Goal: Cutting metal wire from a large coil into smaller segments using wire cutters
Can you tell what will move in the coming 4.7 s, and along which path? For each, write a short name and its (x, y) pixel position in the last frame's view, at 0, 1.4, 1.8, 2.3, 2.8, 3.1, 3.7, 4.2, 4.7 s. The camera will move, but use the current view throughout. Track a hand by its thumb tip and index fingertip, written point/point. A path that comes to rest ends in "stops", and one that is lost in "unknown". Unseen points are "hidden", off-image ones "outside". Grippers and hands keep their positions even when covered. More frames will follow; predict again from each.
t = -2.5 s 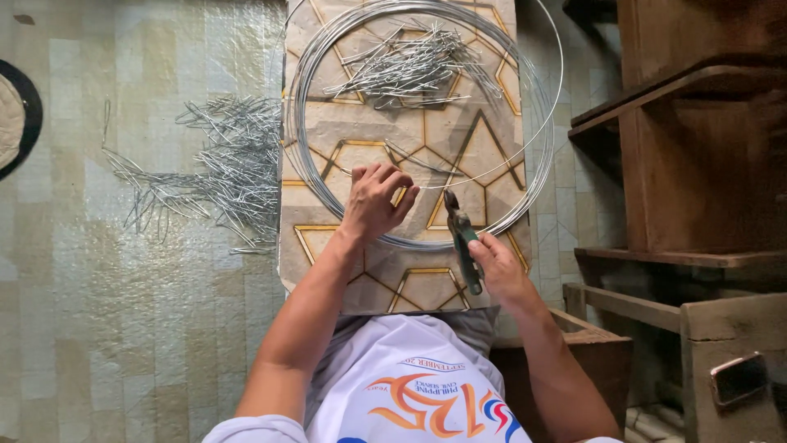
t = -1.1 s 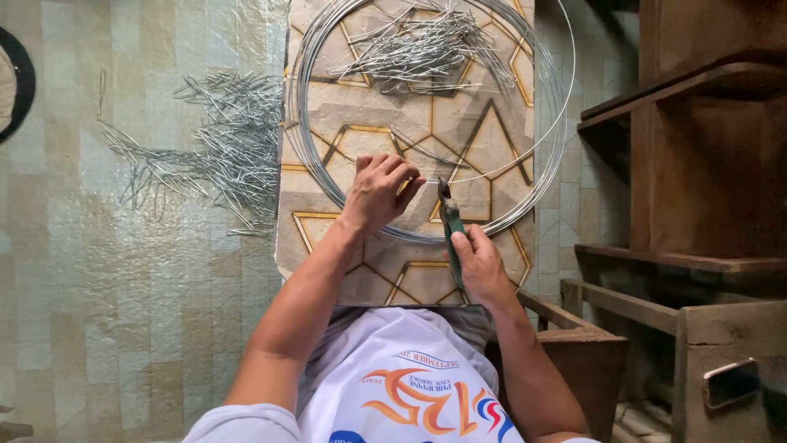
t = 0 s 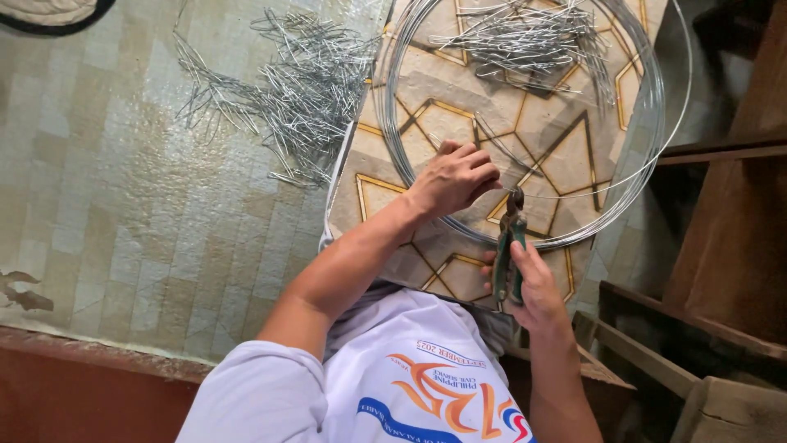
green-handled wire cutters: (510, 241) (517, 231) (514, 233) (513, 234) (484, 266) (490, 280) stops
short wire segment: hidden (470, 164) (456, 166) (455, 169) (457, 161) (452, 166) (533, 103) (496, 91) (496, 91)
left hand: (503, 181)/(490, 178) (525, 189)/(530, 177) (529, 194)/(527, 190) (534, 195)/(526, 190) (514, 195)/(514, 191) (505, 207)/(505, 201) (553, 156)/(562, 147) (480, 152)/(489, 137) (494, 162)/(493, 162)
right hand: (515, 245)/(506, 247) (487, 240)/(496, 255) (484, 242)/(496, 255) (487, 239)/(495, 250) (471, 284)/(495, 263) (527, 235)/(537, 213) (522, 206)/(522, 198) (522, 206)/(523, 198) (536, 179)/(539, 170)

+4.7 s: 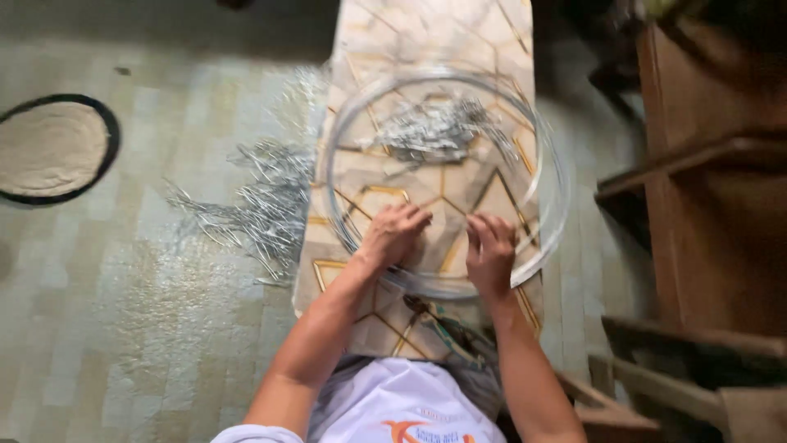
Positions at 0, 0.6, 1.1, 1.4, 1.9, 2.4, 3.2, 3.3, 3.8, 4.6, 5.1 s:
left hand: (426, 220)/(425, 220) (428, 224)/(432, 217) (416, 213)/(418, 204) (420, 213)/(422, 205) (421, 216)/(423, 213) (422, 226)/(421, 223) (413, 213)/(416, 212) (414, 220)/(417, 216) (378, 190)/(380, 186) (419, 222)/(424, 211) (420, 231)/(427, 219)
right hand: (465, 226)/(465, 218) (463, 234)/(457, 227) (471, 228)/(465, 225) (469, 228)/(465, 225) (467, 225)/(470, 219) (459, 227)/(459, 224) (453, 236)/(453, 233) (469, 237)/(468, 233) (449, 244)/(448, 241) (448, 225)/(451, 224) (442, 229)/(445, 227)

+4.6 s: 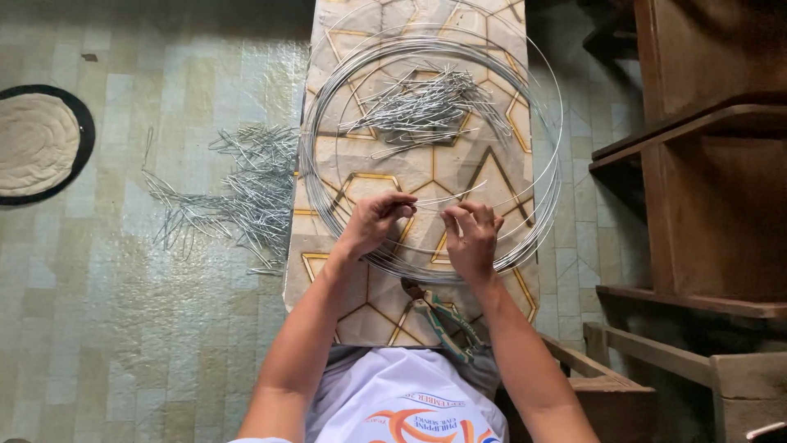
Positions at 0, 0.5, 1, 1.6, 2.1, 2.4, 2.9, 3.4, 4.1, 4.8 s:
right hand: (442, 212)/(446, 211) (437, 217)/(439, 215) (445, 211)/(453, 206) (473, 199)/(470, 200) (460, 206)/(464, 199) stops

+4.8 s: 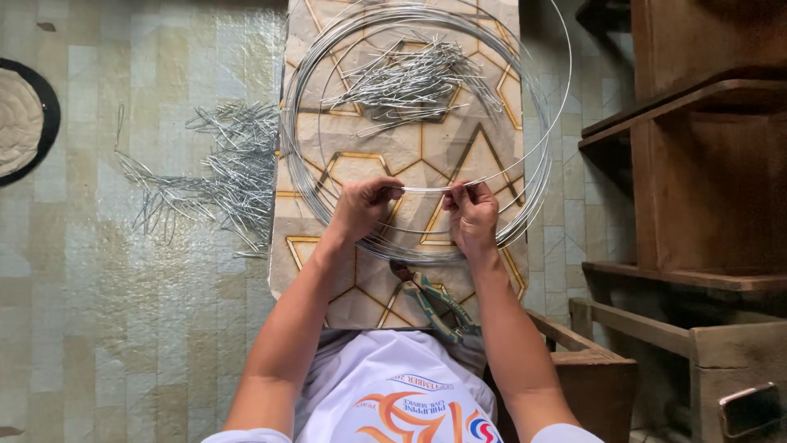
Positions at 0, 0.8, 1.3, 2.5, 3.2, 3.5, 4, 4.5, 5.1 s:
left hand: (393, 197)/(401, 184) (403, 193)/(402, 184) (401, 192)/(402, 183) (400, 192)/(402, 183) (397, 192)/(402, 184) (400, 195)/(403, 186) (396, 190)/(398, 182) (394, 191)/(401, 182) (444, 200)/(446, 188)

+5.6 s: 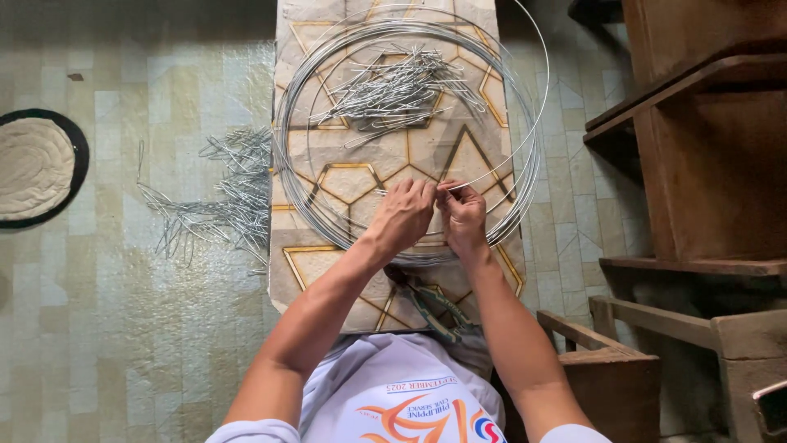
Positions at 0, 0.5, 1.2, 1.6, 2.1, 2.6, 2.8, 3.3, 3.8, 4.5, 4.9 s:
short wire segment: (424, 192) (415, 193) (396, 196) (399, 198) (395, 200) (391, 200) (391, 201) (396, 201) (397, 201) (393, 199) (412, 197)
left hand: (430, 204)/(429, 196) (423, 202)/(425, 197) (409, 202)/(405, 198) (420, 200)/(408, 203) (420, 199)/(408, 205) (421, 202)/(407, 206) (421, 203)/(408, 206) (424, 205)/(410, 207) (425, 205)/(410, 207) (418, 203)/(411, 209) (433, 204)/(427, 209)
right hand: (440, 185)/(441, 187) (434, 187)/(436, 187) (442, 184)/(441, 184) (439, 184)/(438, 184) (469, 178)/(459, 180) (469, 177)/(458, 180) (465, 178)/(464, 182) (447, 200)/(443, 188) (445, 200)/(441, 194) stops

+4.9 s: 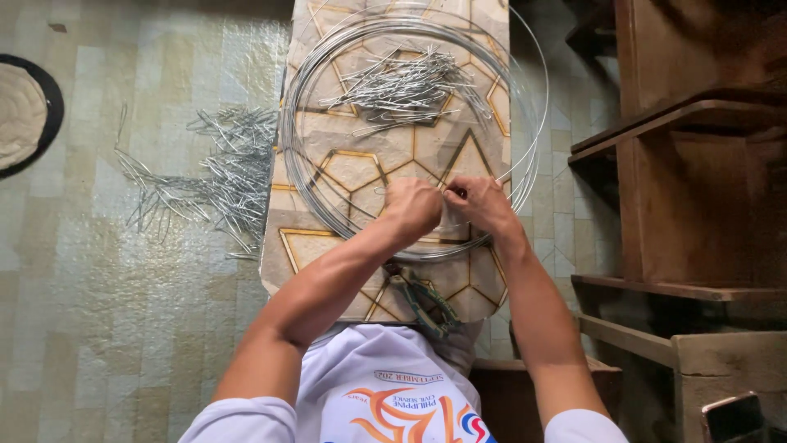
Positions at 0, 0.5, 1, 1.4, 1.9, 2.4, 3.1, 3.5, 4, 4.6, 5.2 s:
short wire segment: (416, 191) (404, 182) (390, 172) (377, 172) stops
left hand: (432, 202)/(425, 206) (445, 185)/(439, 189) (397, 178)/(399, 175) (430, 195)/(435, 185) (425, 190)/(426, 191) (429, 196)/(427, 194) (422, 197)/(417, 200) (426, 196)/(422, 196) (426, 199)/(422, 198) (425, 199)/(423, 198) (420, 189)/(421, 177)
right hand: (444, 194)/(446, 193) (445, 194)/(446, 194) (446, 192)/(445, 189) (439, 188)/(446, 177) (443, 183)/(460, 174) (402, 192)/(465, 195) (422, 182)/(440, 186) (431, 180)/(440, 185) (437, 184)/(441, 187) (438, 183)/(442, 187) (466, 174)/(467, 177)

